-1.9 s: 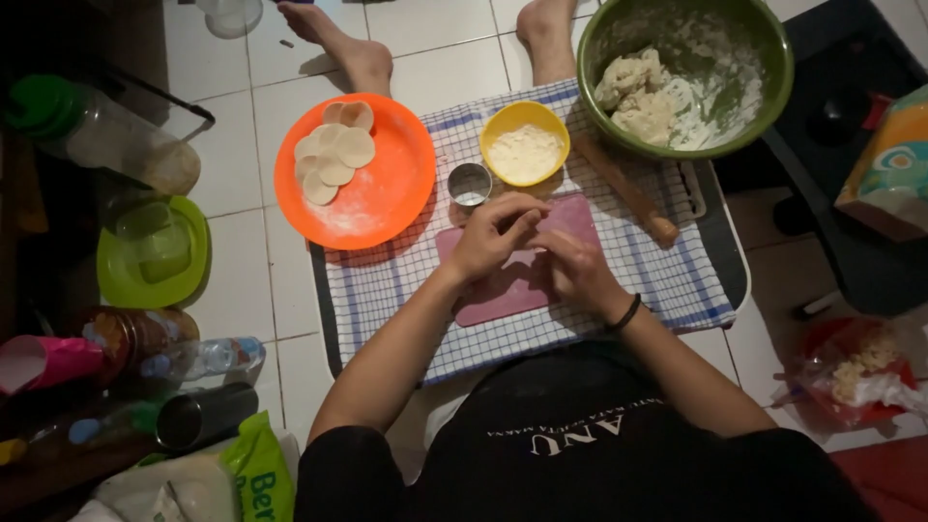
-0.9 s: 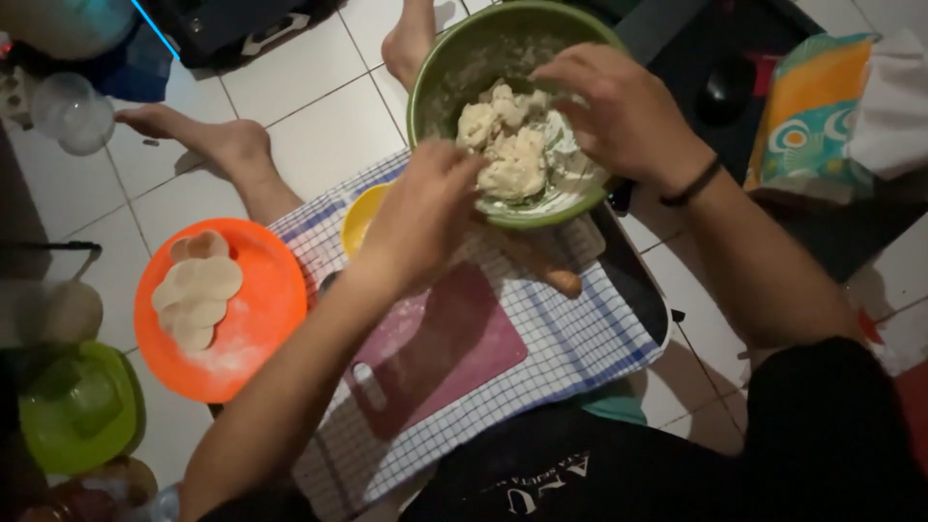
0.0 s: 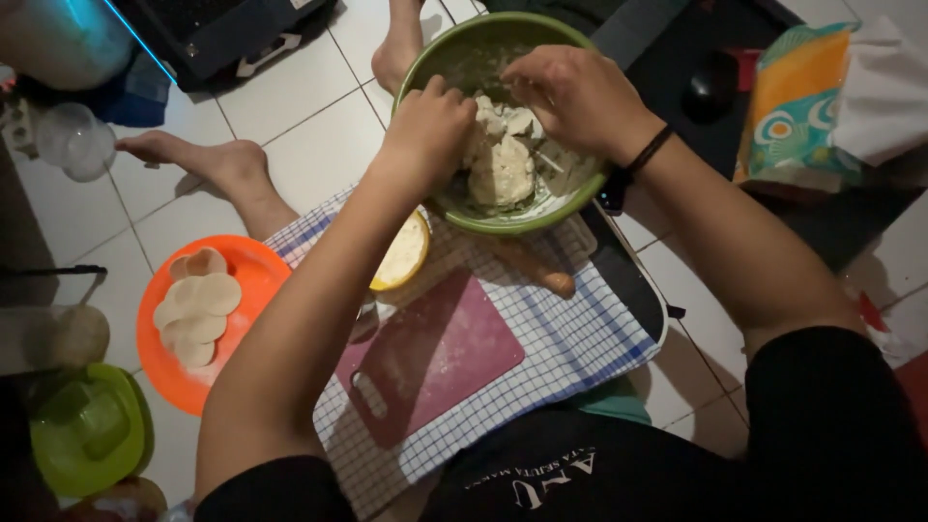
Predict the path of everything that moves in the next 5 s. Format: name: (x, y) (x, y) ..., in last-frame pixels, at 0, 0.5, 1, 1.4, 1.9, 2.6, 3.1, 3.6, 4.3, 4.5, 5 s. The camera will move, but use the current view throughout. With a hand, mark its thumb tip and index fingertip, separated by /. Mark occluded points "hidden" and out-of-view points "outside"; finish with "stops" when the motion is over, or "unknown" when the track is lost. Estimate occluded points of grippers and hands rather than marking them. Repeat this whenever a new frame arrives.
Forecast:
ragged lump of dough scraps: (497, 120) (485, 102) (489, 102) (499, 109) (495, 113) (494, 114) (497, 121) (494, 108) (498, 117) (500, 115) (507, 116)
left hand: (453, 137)/(458, 125) (465, 129)/(457, 100) (458, 135)/(449, 102) (457, 129)/(458, 109) (483, 131)/(470, 108) (493, 141)/(474, 132) (493, 154)/(469, 142) (504, 133)/(473, 141) (489, 145)/(465, 141) (496, 143)/(468, 146) (499, 150)/(475, 139)
right hand: (520, 87)/(506, 79) (518, 158)/(490, 150) (509, 103)/(518, 101) (526, 85)/(532, 84) (483, 145)/(485, 112) (483, 136)/(485, 102) (494, 126)/(510, 118) (488, 127)/(507, 108) (496, 90)/(515, 105) (504, 81)/(499, 101) (543, 11)/(518, 55)

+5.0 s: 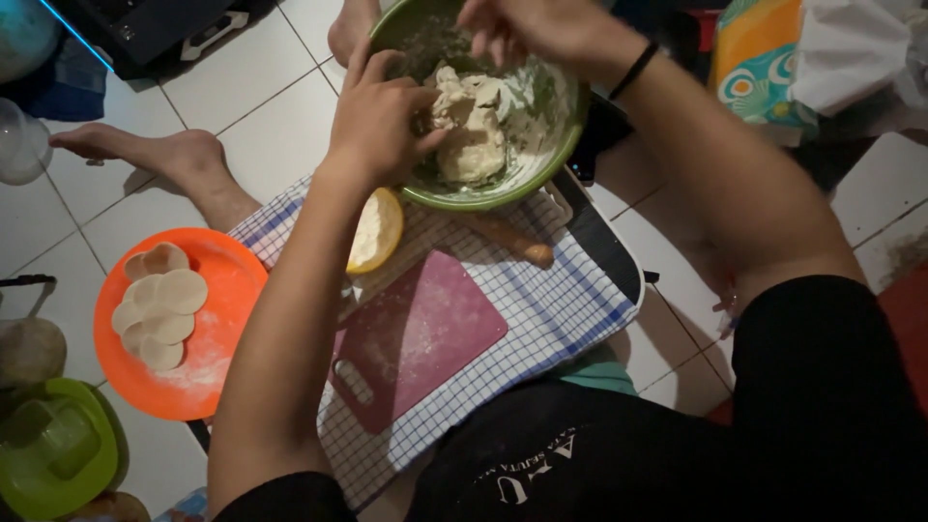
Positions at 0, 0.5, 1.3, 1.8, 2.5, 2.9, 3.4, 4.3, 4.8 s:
small dough ball: hidden hidden hidden hidden hidden hidden (456, 67) (453, 49) (457, 88)
ragged lump of dough scraps: (460, 96) (452, 92) (454, 86) (448, 95) (443, 98) (446, 86) (446, 90) (451, 101) (419, 127)
left hand: (455, 131)/(430, 122) (449, 116)/(439, 82) (441, 112)/(441, 95) (448, 136)/(430, 115) (453, 118)/(440, 123) (456, 109)/(436, 103) (450, 105)/(429, 93) (454, 132)/(420, 131) (431, 175)/(422, 157)
right hand: outside/(462, 31) (433, 84)/(487, 119) (443, 100)/(440, 72) (449, 110)/(435, 86) (445, 92)/(444, 88) (449, 59)/(437, 60) (443, 69)/(445, 64) (445, 46)/(442, 48) (454, 78)/(463, 71)

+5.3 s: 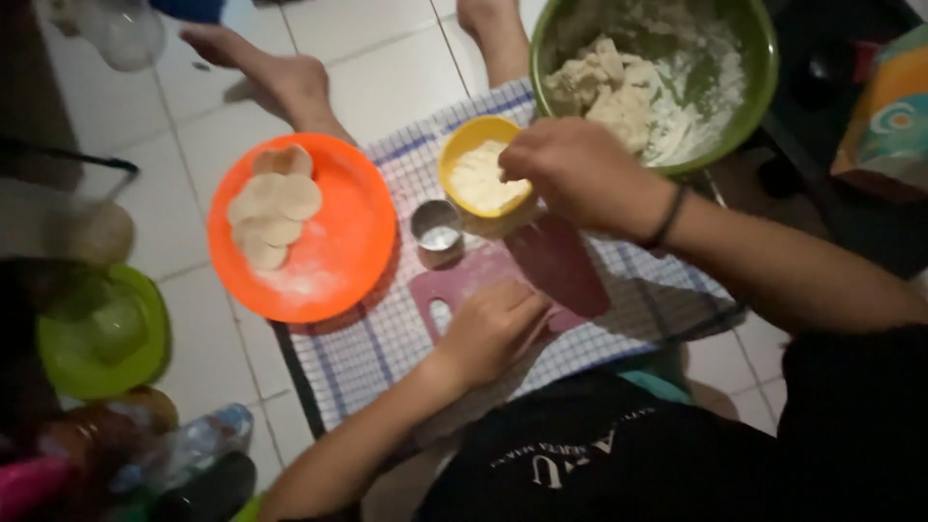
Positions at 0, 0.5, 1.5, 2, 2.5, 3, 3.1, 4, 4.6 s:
small dough ball: (542, 126) (478, 187) (485, 259) (501, 281) (502, 241) (494, 246) (494, 246) (505, 239) (509, 243)
left hand: (552, 313)/(548, 305) (526, 299)/(526, 302) (524, 343)/(506, 356) (474, 277)/(482, 301) (456, 247)/(477, 267) (455, 246)/(476, 261) (456, 245)/(476, 263) (455, 248)/(477, 264) (462, 251)/(477, 277)
right hand: (516, 171)/(505, 172) (473, 172)/(458, 164) (489, 272)/(471, 248) (488, 281)/(479, 280) (483, 260)/(487, 217) (495, 234)/(482, 224) (501, 227)/(480, 227) (487, 254)/(487, 228) (499, 240)/(484, 236)

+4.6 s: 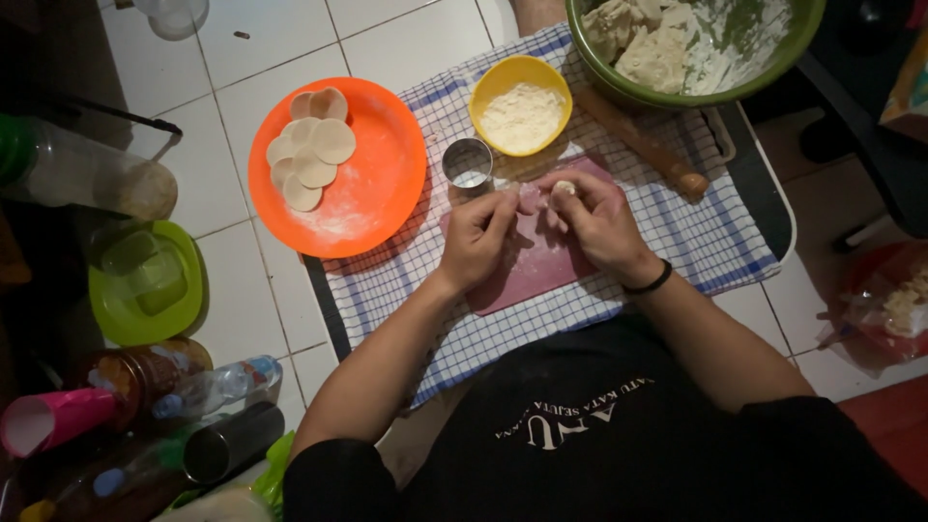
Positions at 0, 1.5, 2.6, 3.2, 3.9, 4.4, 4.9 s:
small dough ball: (563, 190) (566, 191) (564, 193) (557, 186) (561, 181) (543, 186) (557, 202)
right hand: (552, 186)/(536, 182) (548, 196)/(536, 188) (550, 190)/(536, 177) (536, 202)/(537, 158) (556, 184)/(542, 170) (550, 194)/(543, 160) (540, 197)/(529, 208)

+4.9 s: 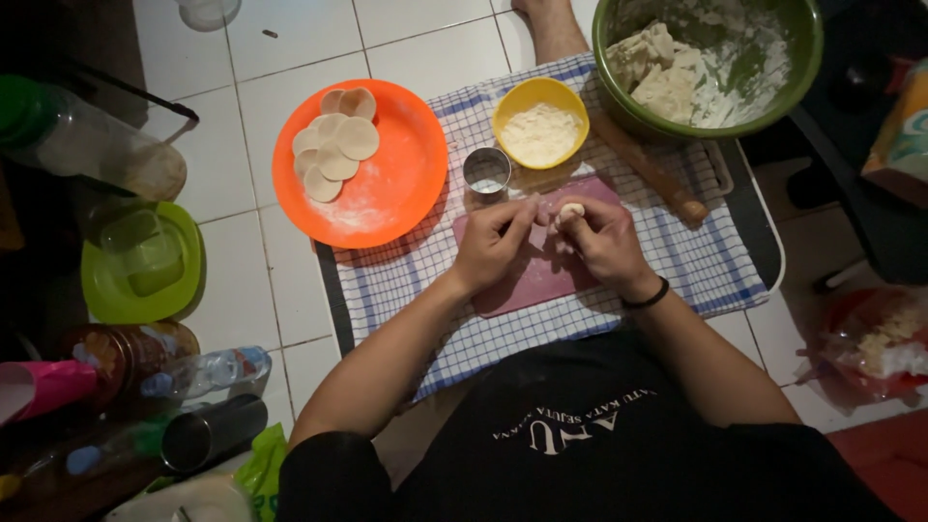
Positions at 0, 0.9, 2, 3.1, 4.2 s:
small dough ball: (571, 213) (557, 209) (564, 205) (553, 189) (549, 198)
right hand: (556, 208)/(544, 217) (560, 209)/(555, 176) (549, 219)/(540, 178) (545, 201)/(530, 175) (542, 215)/(527, 182)

